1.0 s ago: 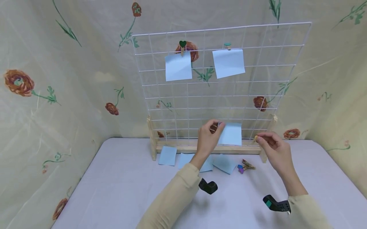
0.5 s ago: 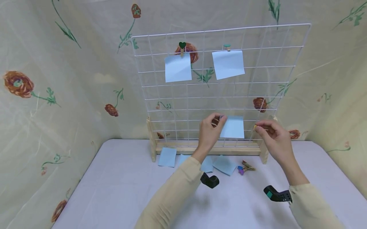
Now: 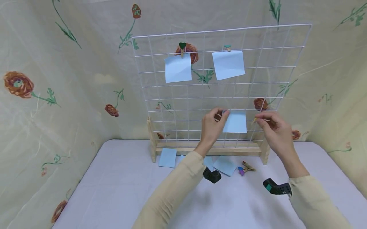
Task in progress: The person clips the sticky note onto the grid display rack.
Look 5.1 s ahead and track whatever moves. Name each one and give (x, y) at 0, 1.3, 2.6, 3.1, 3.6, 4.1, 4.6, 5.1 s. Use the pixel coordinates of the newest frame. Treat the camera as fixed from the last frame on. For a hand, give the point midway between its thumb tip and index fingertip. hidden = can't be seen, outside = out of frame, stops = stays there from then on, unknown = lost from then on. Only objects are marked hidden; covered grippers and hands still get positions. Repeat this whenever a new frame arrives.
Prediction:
light blue sticky note: (235, 122) (239, 110) (241, 100) (241, 98) (242, 97) stops
wooden clip with yellow heart: (255, 120) (252, 100) (248, 93) (249, 89) (249, 83) (247, 82) stops
left hand: (232, 112) (236, 101) (237, 92) stops
right hand: (258, 119) (257, 99) (253, 92) (254, 88) (254, 83) (252, 82) stops

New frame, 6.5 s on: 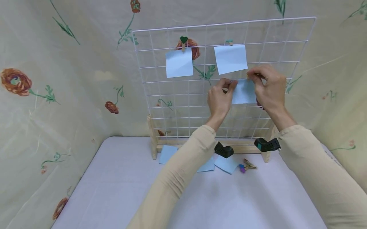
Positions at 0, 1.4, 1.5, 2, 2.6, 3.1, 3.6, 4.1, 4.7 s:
left hand: (239, 85) (239, 85) (239, 85) (238, 85) (234, 88) (231, 95) (227, 104) (226, 109) (225, 115)
right hand: (252, 76) (251, 77) (251, 77) (251, 78) (252, 78) (254, 79) (254, 79) (257, 83) (259, 99)

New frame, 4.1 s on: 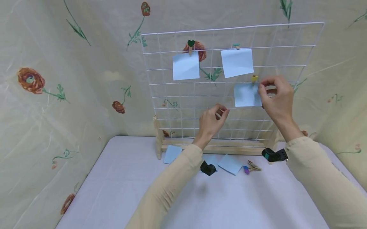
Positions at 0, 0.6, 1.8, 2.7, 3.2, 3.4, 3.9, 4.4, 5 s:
left hand: (231, 111) (229, 117) (231, 136) (236, 153) (236, 160) (235, 161) (232, 163) stops
right hand: (263, 86) (264, 102) (264, 128) (259, 144) (259, 152) (259, 155) (260, 157) (262, 159) (261, 161)

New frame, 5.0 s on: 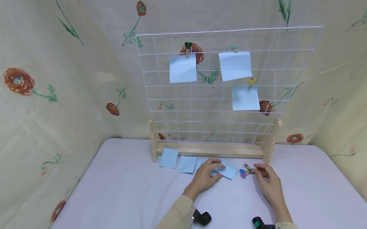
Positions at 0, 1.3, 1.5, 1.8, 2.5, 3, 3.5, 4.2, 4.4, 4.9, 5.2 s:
light blue sticky note: (228, 170) (228, 170) (228, 170) (227, 168) (221, 160) (219, 159) (217, 158) stops
left hand: (228, 167) (226, 168) (226, 167) (226, 165) (222, 159) (220, 157) (218, 156) stops
right hand: (257, 164) (258, 165) (258, 165) (258, 166) (258, 166) (257, 166) (256, 166) (254, 167) (254, 168) stops

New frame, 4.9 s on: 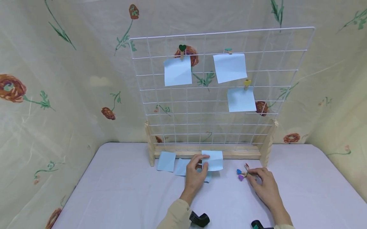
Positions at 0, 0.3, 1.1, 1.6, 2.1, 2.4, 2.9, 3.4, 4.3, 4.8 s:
light blue sticky note: (213, 161) (213, 161) (212, 160) (211, 160) (210, 159) (209, 157) (207, 154) (204, 140) (202, 132) (204, 127)
wooden clip with green heart: (249, 174) (250, 174) (250, 174) (251, 173) (250, 173) (250, 171) (250, 172) (250, 171) (250, 167) (244, 164)
left hand: (214, 157) (214, 157) (212, 156) (211, 156) (211, 156) (211, 153) (207, 150) (204, 137) (202, 129) (204, 124)
right hand: (251, 169) (250, 170) (252, 170) (253, 167) (252, 170) (255, 165) (252, 168) (253, 167) (253, 163) (247, 161)

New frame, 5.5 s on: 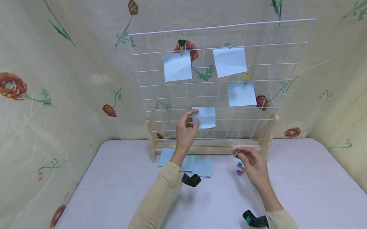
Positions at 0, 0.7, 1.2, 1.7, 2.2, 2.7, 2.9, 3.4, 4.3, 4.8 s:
light blue sticky note: (204, 118) (204, 112) (206, 109) (206, 105) (205, 100) (206, 97) (206, 96) (206, 94) stops
wooden clip with green heart: (238, 153) (229, 144) (228, 138) (228, 130) (227, 124) (225, 118) (225, 116) (225, 111) (222, 102) (221, 97)
left hand: (204, 115) (204, 110) (205, 107) (205, 103) (201, 98) (202, 95) (202, 94) (202, 93) stops
right hand: (241, 149) (232, 142) (232, 136) (233, 128) (232, 123) (231, 117) (230, 114) (231, 110) (228, 102) (226, 98)

